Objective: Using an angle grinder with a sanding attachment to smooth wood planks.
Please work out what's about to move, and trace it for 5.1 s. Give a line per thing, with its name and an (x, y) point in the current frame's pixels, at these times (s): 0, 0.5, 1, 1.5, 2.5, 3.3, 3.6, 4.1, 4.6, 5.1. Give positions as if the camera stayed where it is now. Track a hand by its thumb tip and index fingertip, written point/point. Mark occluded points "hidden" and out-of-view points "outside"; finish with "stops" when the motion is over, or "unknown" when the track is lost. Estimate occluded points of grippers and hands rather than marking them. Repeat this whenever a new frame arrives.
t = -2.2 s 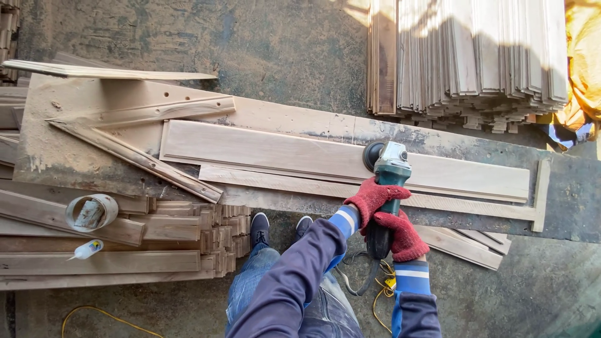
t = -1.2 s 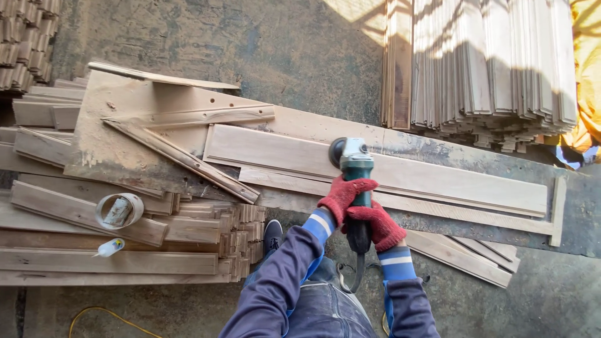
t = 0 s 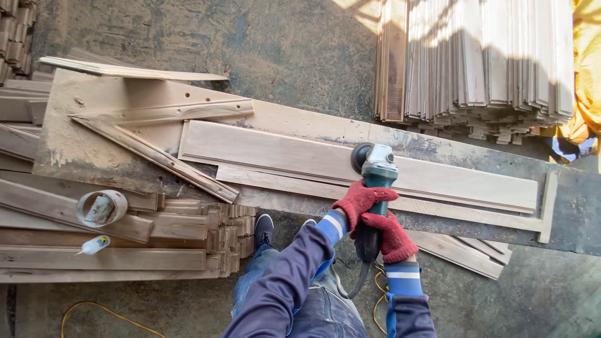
teal angle grinder with sanding disc: (377, 184) (345, 182) (413, 198) (363, 194) (404, 211) (326, 191) (276, 180) (371, 175) (342, 171) (351, 174)
left hand: (391, 195)/(379, 186) (365, 190)/(354, 183) (426, 211)/(414, 200) (380, 208)/(369, 197) (423, 229)/(407, 214) (346, 200)/(334, 191) (297, 180)/(289, 177) (384, 185)/(374, 177) (359, 179)/(349, 173) (369, 183)/(358, 177)
right hand: (356, 218)/(363, 210) (331, 221)/(338, 209) (392, 228)/(396, 220) (343, 233)/(352, 221) (382, 244)/(386, 234) (307, 238)/(315, 219) (270, 224)/(276, 204) (349, 210)/(357, 200) (326, 212)/(332, 200) (333, 213)/(341, 202)

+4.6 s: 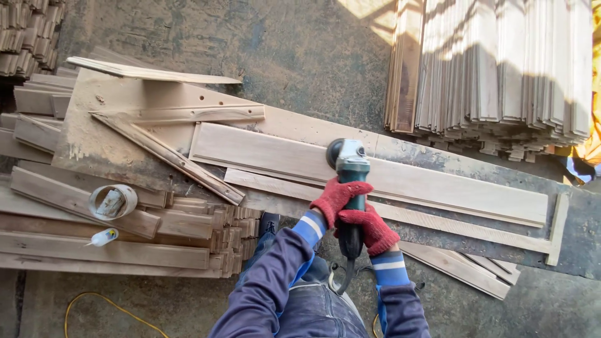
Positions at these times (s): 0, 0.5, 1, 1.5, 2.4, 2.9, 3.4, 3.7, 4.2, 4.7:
teal angle grinder with sanding disc: (352, 178) (361, 182) (356, 184) (357, 183) (374, 188) (365, 183) (348, 183) (386, 188) (361, 191) (383, 201)
left hand: (368, 188)/(358, 181) (378, 192)/(367, 185) (373, 194)/(362, 187) (378, 196)/(365, 188) (388, 198)/(377, 191) (381, 193)/(372, 186) (367, 190)/(357, 184) (400, 200)/(391, 192) (376, 201)/(367, 194) (397, 214)/(387, 205)
right hand: (334, 218)/(340, 207) (341, 220)/(349, 210) (341, 221)/(347, 210) (335, 219)/(343, 210) (351, 222)/(357, 215) (346, 219)/(351, 211) (335, 220)/(340, 209) (362, 218)/(367, 212) (344, 227)/(349, 215) (360, 235)/(366, 227)

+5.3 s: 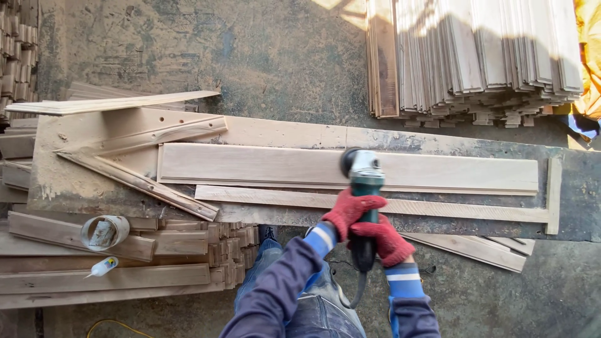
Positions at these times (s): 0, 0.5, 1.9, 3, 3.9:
teal angle grinder with sanding disc: (364, 191) (348, 188) (299, 179) (186, 179) (361, 200)
left hand: (383, 200)/(373, 192) (366, 197)/(356, 190) (310, 188)/(311, 177) (204, 176)/(208, 177) (364, 218)/(365, 207)
right hand: (346, 231)/(351, 219) (328, 230)/(336, 217) (295, 218)/(294, 209) (174, 226)/(191, 213) (355, 239)/(349, 226)

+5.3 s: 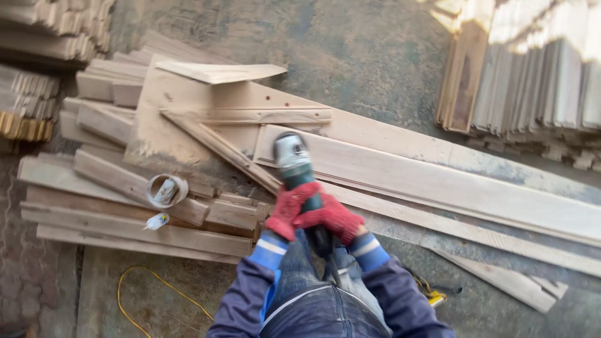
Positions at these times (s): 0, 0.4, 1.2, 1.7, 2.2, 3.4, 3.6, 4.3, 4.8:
teal angle grinder with sanding disc: (300, 178) (327, 180) (469, 221) (392, 201) (290, 171) (500, 228) (471, 219) (495, 235) (432, 222)
left hand: (306, 207)/(311, 176) (343, 180)/(333, 176) (489, 238)/(469, 223) (416, 215)/(400, 201) (306, 168)/(298, 165) (506, 243)/(491, 229) (483, 234)/(466, 222) (506, 252)/(490, 236) (448, 228)/(430, 218)
right hand: (287, 224)/(293, 205) (324, 220)/(328, 201) (448, 254)/(449, 245) (374, 244)/(378, 228) (278, 212)/(288, 195) (481, 258)/(479, 251) (453, 252)/(454, 242) (473, 262)/(472, 255) (428, 261)/(426, 242)

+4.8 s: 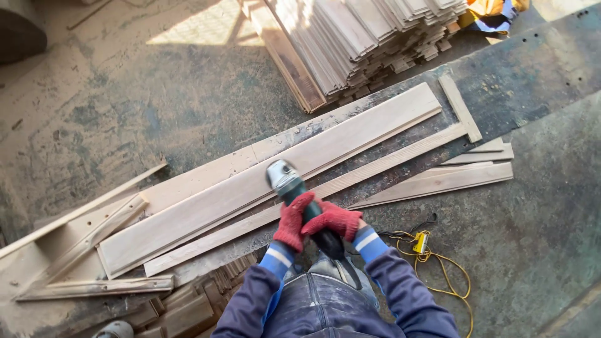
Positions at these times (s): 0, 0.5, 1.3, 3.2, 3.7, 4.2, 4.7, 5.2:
teal angle grinder with sanding disc: (297, 197) (316, 225) outside hidden hidden (412, 142) stops
long pale grooved wood plank: (285, 175) (285, 175) (285, 175) (285, 175) (285, 175) (285, 175) (298, 149) (287, 156)
left hand: (315, 191)/(307, 191) (308, 203)/(297, 186) (452, 158)/(453, 155) (341, 207)/(343, 196) (240, 283)/(246, 283) (221, 270)/(228, 269) (269, 220)/(268, 220) (295, 191)/(299, 186)
right hand: (301, 233)/(302, 216) (289, 256)/(295, 203) (438, 205)/(447, 179) (417, 163)/(417, 147) (244, 337)/(232, 333) (312, 196)/(303, 180) (355, 144)/(344, 107) (330, 188)/(304, 167)

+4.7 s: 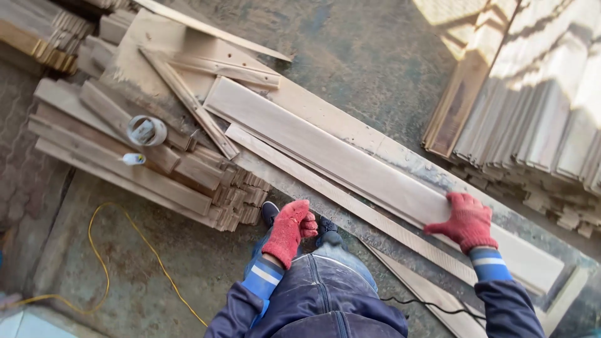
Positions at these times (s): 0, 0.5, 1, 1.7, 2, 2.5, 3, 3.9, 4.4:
left hand: (305, 206)/(304, 205) (350, 217)/(355, 215) (270, 209)/(273, 208) (290, 204)/(286, 214) (329, 231)/(322, 239) (316, 273)/(310, 279) (303, 283)/(314, 291) (226, 264)/(243, 264) (222, 180)/(227, 165)
right hand: (421, 230)/(446, 197) (375, 245)/(376, 211) (280, 263)/(264, 226) (246, 260)/(260, 230) (287, 299)/(306, 268) outside/(301, 318) (299, 301)/(303, 290) (298, 237)/(298, 233) (277, 232)/(297, 214)

